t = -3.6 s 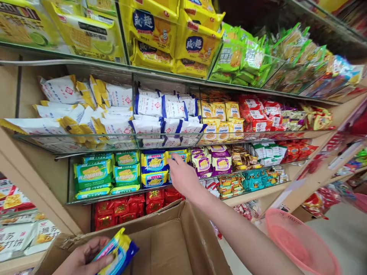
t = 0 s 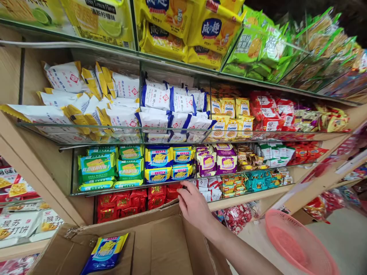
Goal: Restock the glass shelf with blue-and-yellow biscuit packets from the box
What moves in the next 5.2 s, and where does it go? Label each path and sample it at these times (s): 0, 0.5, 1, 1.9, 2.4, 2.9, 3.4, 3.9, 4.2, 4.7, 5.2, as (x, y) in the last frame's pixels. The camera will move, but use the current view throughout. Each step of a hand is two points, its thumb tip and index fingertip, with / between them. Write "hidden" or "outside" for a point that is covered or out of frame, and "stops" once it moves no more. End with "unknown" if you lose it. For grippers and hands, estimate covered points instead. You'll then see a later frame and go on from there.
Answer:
blue-and-yellow biscuit packet: hidden (150, 236) (170, 206) (181, 156) (179, 156) (183, 155) (183, 154) (183, 150) (183, 151) (185, 155) (185, 155)
blue-and-yellow biscuit packet: (106, 254) (106, 254) (106, 254) (106, 254) (106, 254) (106, 254) (106, 254) (106, 254) (106, 254) (113, 255) (120, 250)
right hand: (182, 197)/(176, 191) (159, 217)/(155, 217) (179, 204)/(177, 195) (191, 159)/(187, 148) (187, 158)/(182, 150) (192, 157)/(188, 151) (186, 165)/(182, 165) (184, 167)/(180, 156) (185, 167)/(180, 159) (175, 229)/(172, 226) (162, 255)/(162, 250)

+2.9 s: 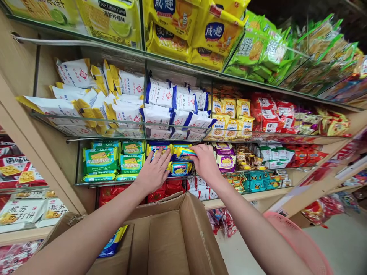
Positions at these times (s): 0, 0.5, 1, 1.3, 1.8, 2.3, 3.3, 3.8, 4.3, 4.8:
blue-and-yellow biscuit packet: (113, 242) (113, 242) (113, 242) (113, 242) (114, 241) (120, 239) (180, 209) (186, 191) (169, 173) (179, 157)
left hand: (170, 171)/(173, 154) (171, 171)/(176, 156) (172, 170)/(172, 152) (170, 172)/(171, 155) (115, 250)/(130, 236) (112, 258)/(129, 223) (179, 163)/(170, 144) (159, 175)/(164, 160) (156, 187)/(159, 167) (170, 169)/(171, 155)
right hand: (192, 155)/(189, 148) (185, 162)/(182, 163) (184, 164)/(180, 153) (185, 164)/(181, 156) (173, 222)/(170, 219) (159, 246)/(159, 242) (191, 211)/(192, 203) (195, 197)/(198, 189) (176, 182)/(181, 175) (186, 166)/(190, 163)

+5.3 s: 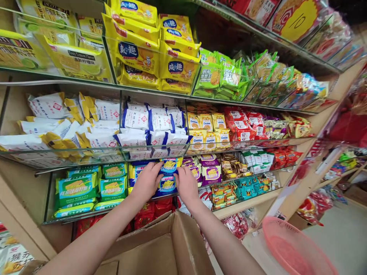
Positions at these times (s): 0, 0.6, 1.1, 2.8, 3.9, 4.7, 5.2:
blue-and-yellow biscuit packet: hidden hidden hidden outside (156, 206) (148, 172) (145, 173)
left hand: (161, 174)/(165, 164) (165, 178)/(166, 164) (171, 183)/(173, 166) outside (131, 221)/(128, 203) (143, 186)/(151, 173) (148, 192)/(150, 176)
right hand: (177, 175)/(175, 172) (177, 172)/(174, 165) (176, 185)/(172, 176) outside/(144, 247) (162, 205)/(165, 198) (154, 183)/(157, 172) (155, 192)/(158, 174)

